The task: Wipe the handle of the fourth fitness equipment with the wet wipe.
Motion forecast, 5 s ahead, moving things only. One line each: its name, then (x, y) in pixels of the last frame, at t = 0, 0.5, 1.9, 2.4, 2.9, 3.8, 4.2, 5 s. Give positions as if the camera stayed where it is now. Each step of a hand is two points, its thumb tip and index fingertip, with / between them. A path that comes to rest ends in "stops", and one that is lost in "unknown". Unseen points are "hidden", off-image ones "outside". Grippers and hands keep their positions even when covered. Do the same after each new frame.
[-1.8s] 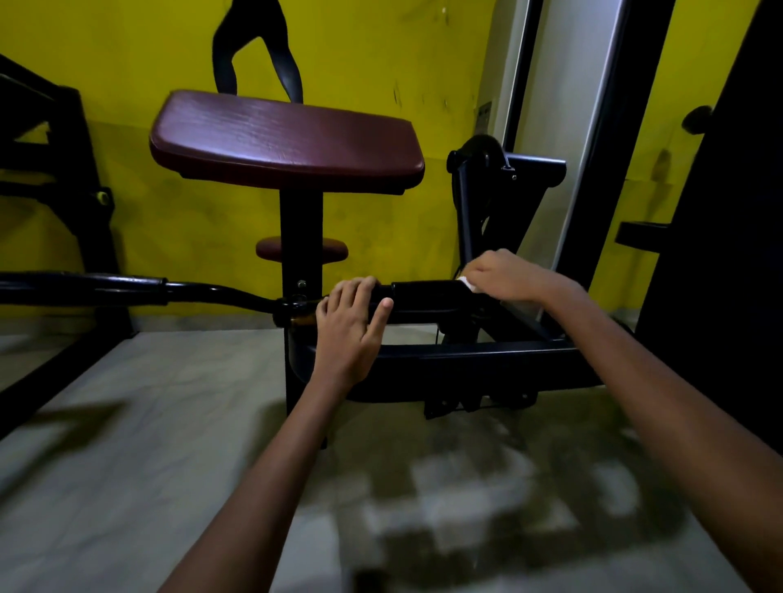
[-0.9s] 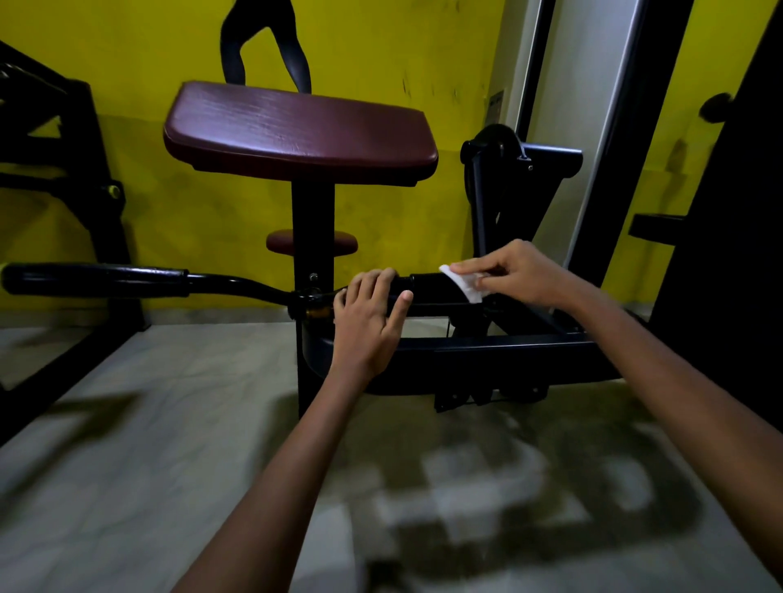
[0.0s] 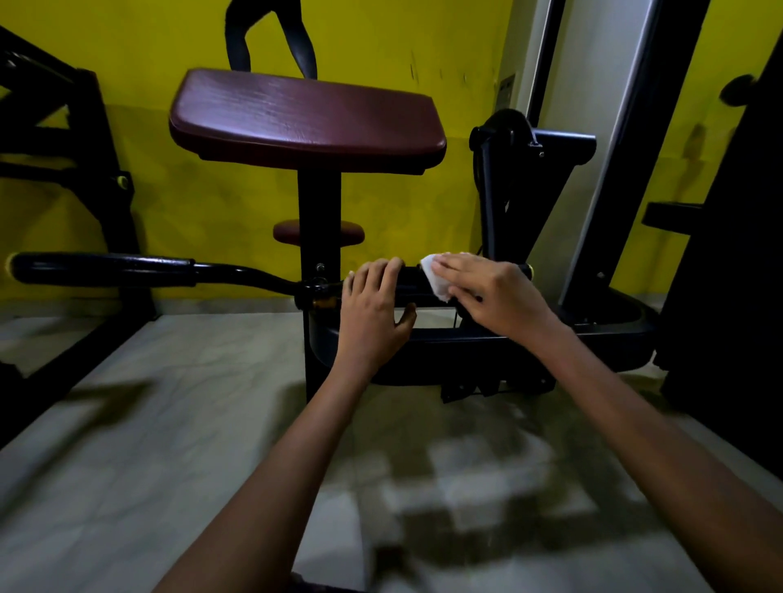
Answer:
white wet wipe: (437, 275) (453, 277) (512, 276) (523, 291) (515, 295) (501, 286) (515, 285) (463, 280)
left hand: (412, 303)/(396, 264) (412, 305)/(396, 264) (411, 300)/(396, 259) (412, 299)/(397, 260) (422, 287)/(399, 263) (406, 284)/(397, 260) (408, 284)/(399, 260) (396, 275)/(398, 259)
right hand: (457, 288)/(436, 260) (473, 286)/(463, 259) (525, 288)/(526, 255) (537, 288)/(526, 270) (563, 273)/(497, 277) (502, 279)/(502, 276) (510, 281)/(506, 279) (479, 283)/(455, 267)

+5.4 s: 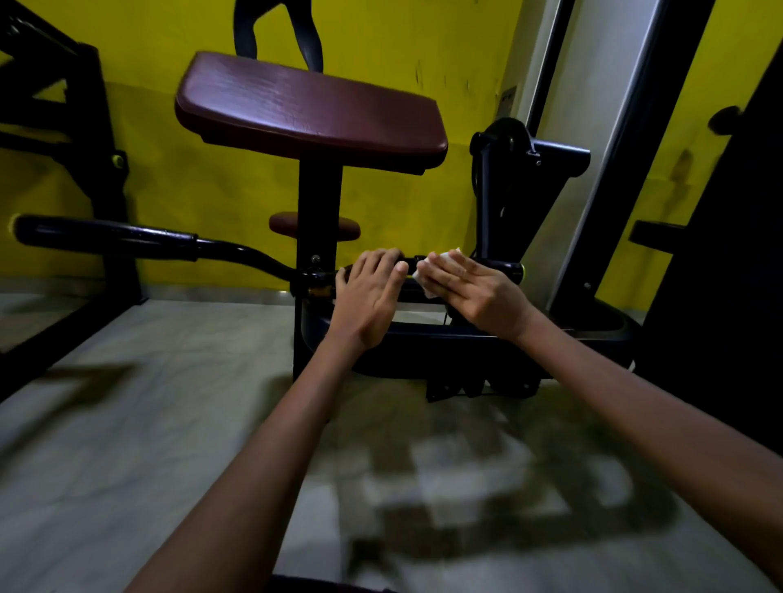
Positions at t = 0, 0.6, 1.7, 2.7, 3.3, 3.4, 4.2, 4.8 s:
white wet wipe: (432, 275) (432, 268) (183, 237) (161, 241) (146, 242) (136, 239) (139, 241) (164, 231)
left hand: (397, 265)/(397, 249) (405, 265)/(399, 250) (123, 294)/(71, 230) (95, 271)/(42, 213) (102, 284)/(66, 214) (102, 284)/(66, 215) (94, 267)/(69, 213) (93, 269)/(66, 213)
right hand: (447, 277)/(422, 262) (439, 269)/(428, 249) (212, 255)/(191, 230) (177, 249)/(155, 222) (144, 240)/(132, 218) (155, 253)/(131, 230) (148, 248)/(132, 217) (154, 228)/(188, 251)

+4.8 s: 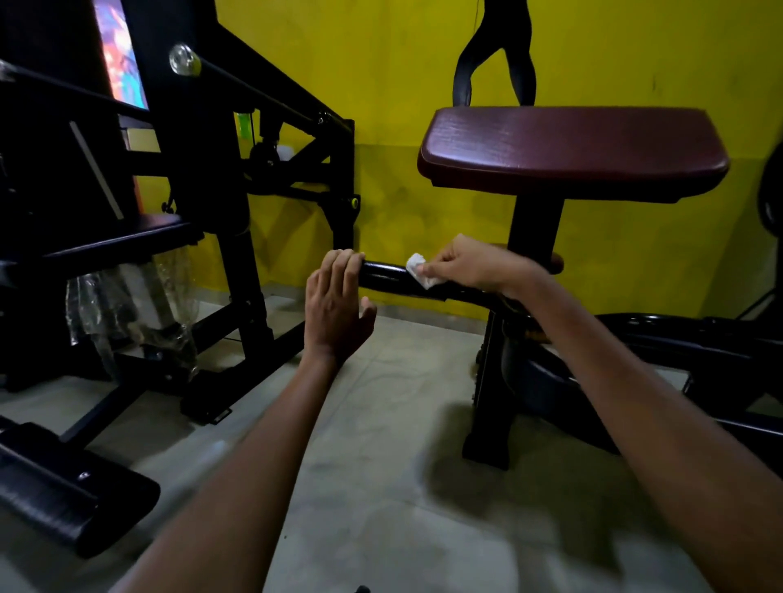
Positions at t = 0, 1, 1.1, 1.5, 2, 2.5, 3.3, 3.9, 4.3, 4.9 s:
white wet wipe: (423, 271) (461, 294) (487, 298) (470, 295) (425, 307) (447, 304) (464, 300) (415, 283) (414, 283) (391, 277)
left hand: (366, 299)/(357, 255) (364, 306)/(358, 257) (366, 304)/(357, 256) (372, 304)/(359, 258) (367, 308)/(356, 260) (349, 300)/(353, 258) (341, 299)/(353, 252) (355, 317)/(356, 254) (359, 323)/(357, 255) (366, 311)/(360, 253)
right hand: (416, 269)/(438, 290) (473, 301)/(465, 280) (500, 308)/(502, 284) (473, 304)/(470, 279) (431, 307)/(429, 296) (429, 302)/(433, 286) (452, 311)/(453, 295) (431, 299)/(416, 279) (431, 288)/(420, 276) (404, 290)/(395, 266)

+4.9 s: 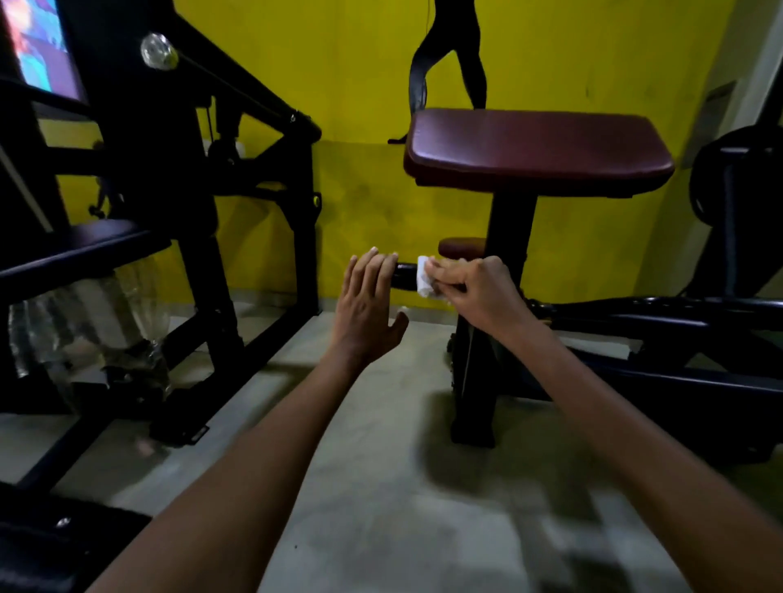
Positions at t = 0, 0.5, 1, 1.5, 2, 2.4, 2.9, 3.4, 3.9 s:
white wet wipe: (426, 276) (467, 283) (439, 279) (389, 273) (391, 276) (414, 273) (418, 276) (453, 280) (495, 286)
left hand: (401, 311)/(391, 255) (390, 284)/(382, 258) (367, 292)/(371, 254) (366, 312)/(370, 249) (372, 315)/(367, 249) (374, 328)/(366, 254) (362, 319)/(373, 256) (369, 312)/(372, 259) (452, 322)/(443, 267)
right hand: (440, 289)/(429, 266) (467, 283)/(463, 265) (432, 276)/(429, 260) (392, 280)/(384, 259) (414, 291)/(394, 270) (419, 275)/(408, 260) (422, 275)/(410, 253) (470, 291)/(460, 267) (498, 284)/(493, 262)

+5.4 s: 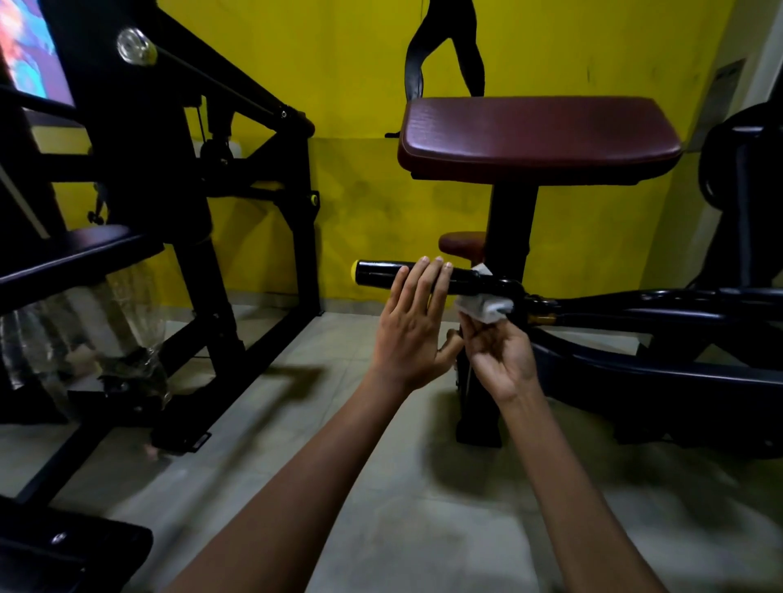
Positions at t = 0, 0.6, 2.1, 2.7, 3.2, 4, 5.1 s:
white wet wipe: (485, 304) (553, 270) (395, 276) (373, 277) (403, 274) (387, 305) (503, 305)
left hand: (459, 326)/(444, 261) (447, 332)/(440, 267) (334, 304)/(368, 250) (352, 308)/(358, 245) (390, 305)/(364, 243) (422, 311)/(373, 250) (423, 300)/(374, 259)
right hand: (495, 309)/(477, 284) (539, 291)/(529, 272) (404, 288)/(392, 267) (372, 273)/(367, 257) (417, 283)/(404, 255) (377, 292)/(365, 281) (513, 313)/(500, 292)

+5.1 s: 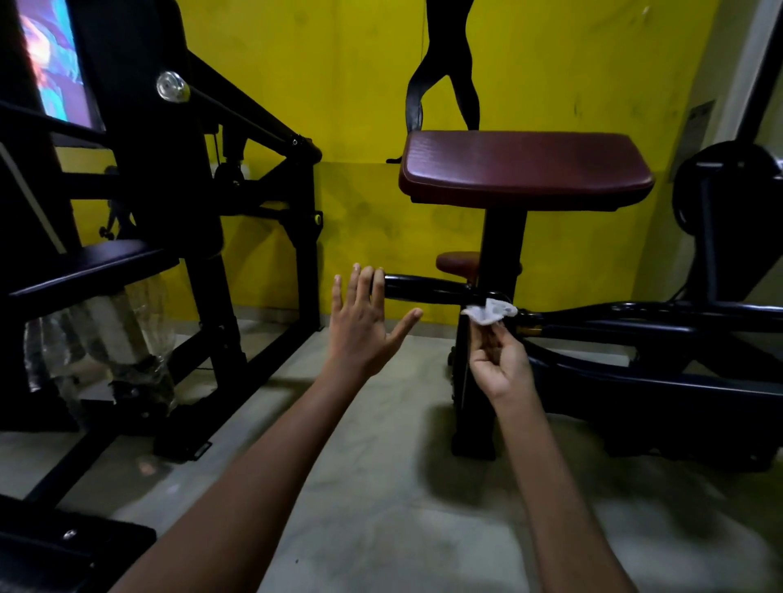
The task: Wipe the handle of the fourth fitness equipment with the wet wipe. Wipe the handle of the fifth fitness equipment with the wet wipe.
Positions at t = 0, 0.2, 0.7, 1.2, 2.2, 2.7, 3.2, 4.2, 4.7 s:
white wet wipe: (489, 312) (496, 294) (417, 289) (418, 291) (409, 283) (410, 234) outside (207, 63) (185, 75)
left hand: (420, 307)/(377, 272) (421, 310)/(377, 272) (415, 315)/(373, 276) (396, 281)/(377, 278) (399, 322)/(381, 270) (421, 218)/(413, 255) outside (195, 61)/(194, 61) (191, 91)/(184, 83)
right hand: (496, 317)/(487, 301) (499, 303)/(512, 290) (428, 290)/(416, 266) (421, 289)/(410, 270) (420, 280)/(410, 282) (416, 230)/(404, 244) outside (223, 70)/(219, 70) (190, 69)/(188, 82)

